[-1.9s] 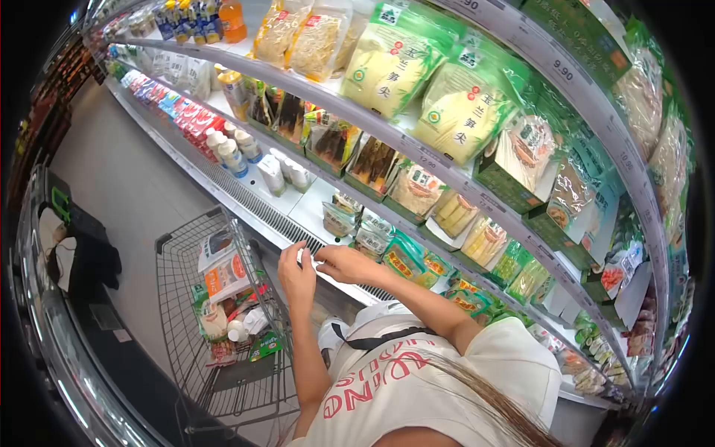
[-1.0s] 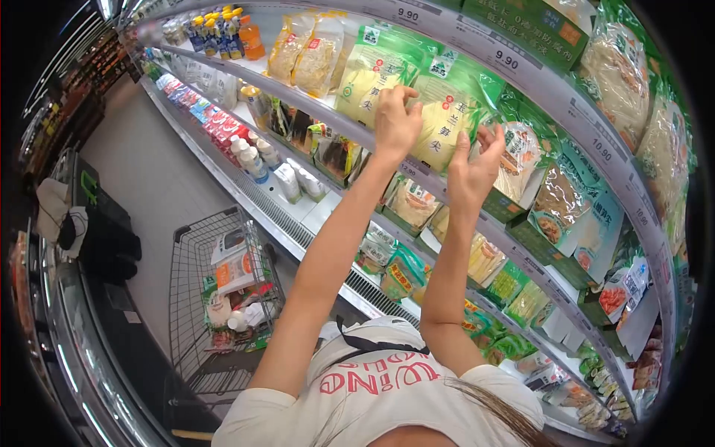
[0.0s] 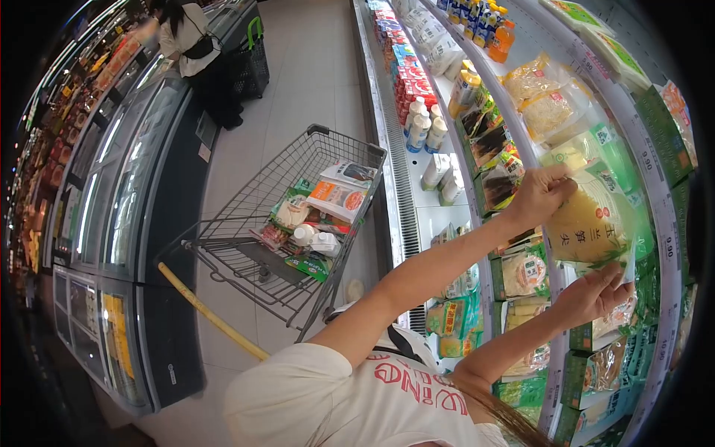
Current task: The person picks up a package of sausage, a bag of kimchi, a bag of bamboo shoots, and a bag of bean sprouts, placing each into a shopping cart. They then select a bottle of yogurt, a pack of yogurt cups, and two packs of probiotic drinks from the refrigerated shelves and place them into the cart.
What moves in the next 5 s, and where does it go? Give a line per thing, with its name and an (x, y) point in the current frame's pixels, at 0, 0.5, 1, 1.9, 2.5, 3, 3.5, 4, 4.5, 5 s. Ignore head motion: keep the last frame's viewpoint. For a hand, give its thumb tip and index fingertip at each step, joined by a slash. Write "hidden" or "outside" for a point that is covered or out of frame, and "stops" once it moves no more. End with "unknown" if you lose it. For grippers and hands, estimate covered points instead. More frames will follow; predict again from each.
wire shopping cart with yellow handle: (285, 232) (285, 232) (285, 232) (285, 232) (285, 232) (285, 232) (275, 218) (278, 216) (274, 195) (292, 162)
green bag of bamboo shoots: (592, 221) (392, 196) (381, 191) (337, 204) (288, 218) (291, 220) (284, 174) stops
left hand: (570, 189)/(572, 188) (368, 198)/(375, 195) (361, 211)/(362, 192) (329, 219)/(316, 210) (277, 219)/(269, 220) (283, 234)/(271, 232) (337, 244)/(333, 241) (341, 252)/(339, 253) (334, 227)/(332, 228) (336, 192)/(334, 193)
right hand: (613, 264)/(618, 265) (435, 204)/(425, 214) (419, 197)/(412, 211) (352, 209)/(349, 216) (290, 216)/(290, 214) (297, 213)/(296, 214) (335, 239)/(336, 237) (335, 238)/(341, 239) (330, 213)/(335, 215) (330, 182)/(335, 185)

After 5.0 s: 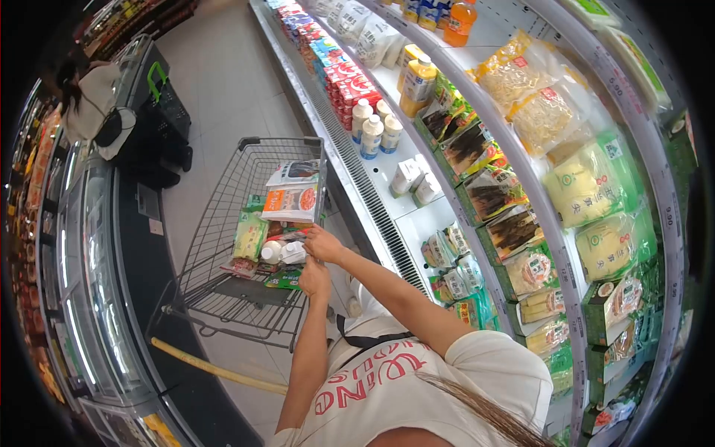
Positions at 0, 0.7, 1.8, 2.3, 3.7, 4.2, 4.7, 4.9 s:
wire shopping cart with yellow handle: (255, 246) (262, 221) (245, 243) stops
yellow and clear bag of bean sprouts: (516, 73) (516, 73) (508, 70) (459, 61) (302, 140) (245, 225) (236, 224) (231, 211)
left hand: (316, 260)/(313, 260) (309, 235)/(305, 238) (485, 66)/(483, 61) (430, 64)/(427, 51) (292, 166)/(289, 160) (239, 239)/(233, 244) (236, 245)/(230, 252) (232, 242)/(228, 244)
right hand: (304, 248)/(309, 247) (400, 134)/(405, 126) (519, 90)/(522, 94) (497, 73)/(495, 78) (326, 127)/(320, 131) (256, 224)/(254, 224) (249, 226)/(251, 224) (260, 223)/(257, 221)

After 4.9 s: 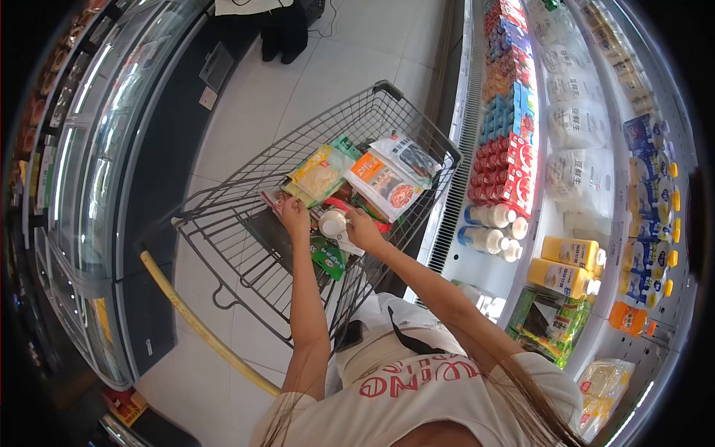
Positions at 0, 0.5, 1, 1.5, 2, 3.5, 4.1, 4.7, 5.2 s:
wire shopping cart with yellow handle: (313, 215) (333, 217) (348, 217) (345, 177) (343, 121) (402, 22) outside outside outside
left hand: (300, 202)/(293, 198) (382, 274)/(377, 274) (395, 274)/(389, 273) (404, 237)/(396, 235) (410, 177)/(404, 175) (461, 51)/(456, 50) (462, 19)/(456, 16) outside outside
right hand: (347, 225)/(347, 219) (383, 266)/(387, 263) (390, 256)/(393, 257) (394, 217)/(397, 218) (401, 158)/(405, 161) (458, 46)/(459, 43) (454, 15)/(456, 12) outside outside

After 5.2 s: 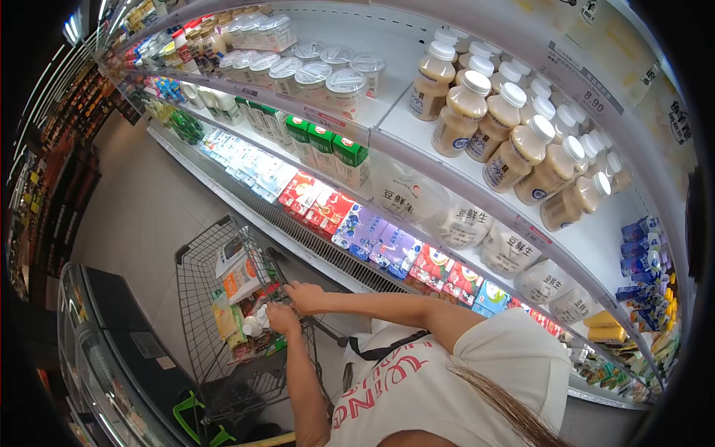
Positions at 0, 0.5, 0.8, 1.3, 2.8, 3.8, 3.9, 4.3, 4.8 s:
wire shopping cart with yellow handle: (232, 318) (220, 291) (209, 282) (199, 264) (191, 294) (191, 294) (191, 294) (190, 285) (185, 273)
beige yogurt bottle with white cap: (460, 114) (460, 114) (460, 114) (505, 125) (279, 170) (165, 238) (158, 245) (152, 246) (169, 243)
left hand: (273, 303)/(271, 305) (245, 285)/(243, 287) (229, 277)/(225, 276) (214, 265)/(209, 263) (217, 176)/(238, 162) (163, 235)/(158, 232) (160, 240)/(155, 239) (156, 240)/(153, 249) (180, 240)/(174, 251)
right hand: (291, 307)/(286, 289) (335, 250)/(337, 230) (376, 172)/(380, 161) (438, 109)/(485, 114) (244, 168)/(252, 149) (147, 232)/(148, 226) (146, 241)/(147, 235) (195, 233)/(191, 220) (197, 231)/(191, 223)

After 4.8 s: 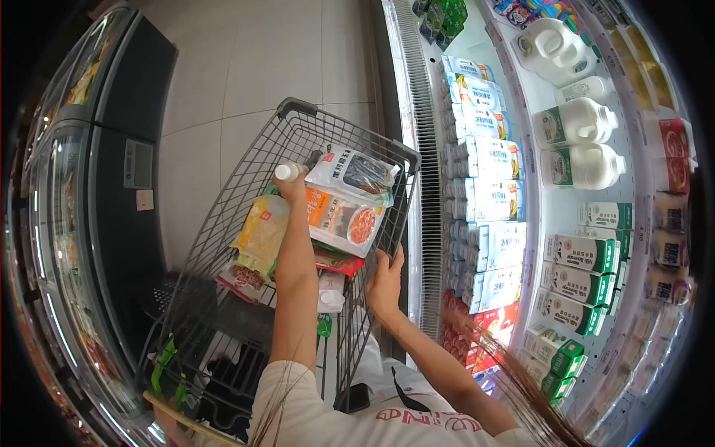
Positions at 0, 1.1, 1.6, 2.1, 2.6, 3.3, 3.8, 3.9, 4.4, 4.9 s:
wire shopping cart with yellow handle: (288, 263) (293, 294) (292, 231) (309, 142) hidden hidden hidden hidden hidden hidden
beige yogurt bottle with white cap: (292, 174) (278, 88) stops
three-pack of white yogurt cups: (659, 345) (659, 345) (659, 345) (659, 345) (659, 345) hidden hidden (652, 384) (650, 366) (476, 119)
left hand: (304, 170)/(279, 169) (386, 311)/(380, 297) (383, 247)/(373, 229) (367, 184)/(353, 155) (634, 353)/(644, 341) unknown
right hand: (377, 273)/(381, 252) (457, 375)/(461, 359) (478, 320)/(483, 304) (567, 300)/(576, 283) unknown

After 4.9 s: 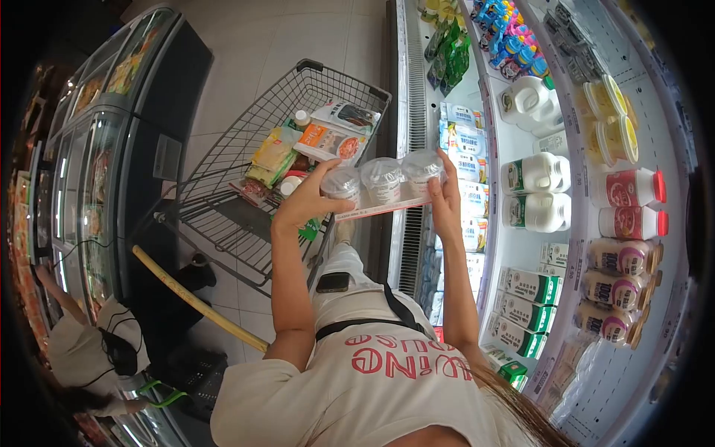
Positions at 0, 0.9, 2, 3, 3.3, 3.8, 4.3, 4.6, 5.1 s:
wire shopping cart with yellow handle: (277, 179) (280, 150) (288, 159) (298, 111) (283, 85) (315, 48) (334, 37) outside outside
three-pack of white yogurt cups: (382, 184) (291, 87) (310, 51) (310, 51) (310, 51) (310, 51) (310, 51) hidden hidden
probiotic drink bottle with gold cap: (620, 257) (620, 257) (620, 257) (620, 257) (620, 257) (620, 257) (620, 257) (620, 257) (634, 265)
left hand: (350, 206)/(343, 164) (287, 113)/(273, 103) (356, 194)/(346, 191) (345, 151)/(334, 147) (336, 119)/(327, 115) (325, 77)/(320, 80) (334, 72)/(324, 62) (508, 141)/(520, 143) (616, 267)/(630, 254)
right hand: (432, 178)/(439, 153) (333, 171)/(330, 162) (374, 174)/(368, 160) (339, 143)/(337, 139) (330, 112)/(330, 109) (405, 121)/(411, 120) (522, 118)/(523, 119) (609, 242)/(615, 255) (616, 267)/(626, 276)

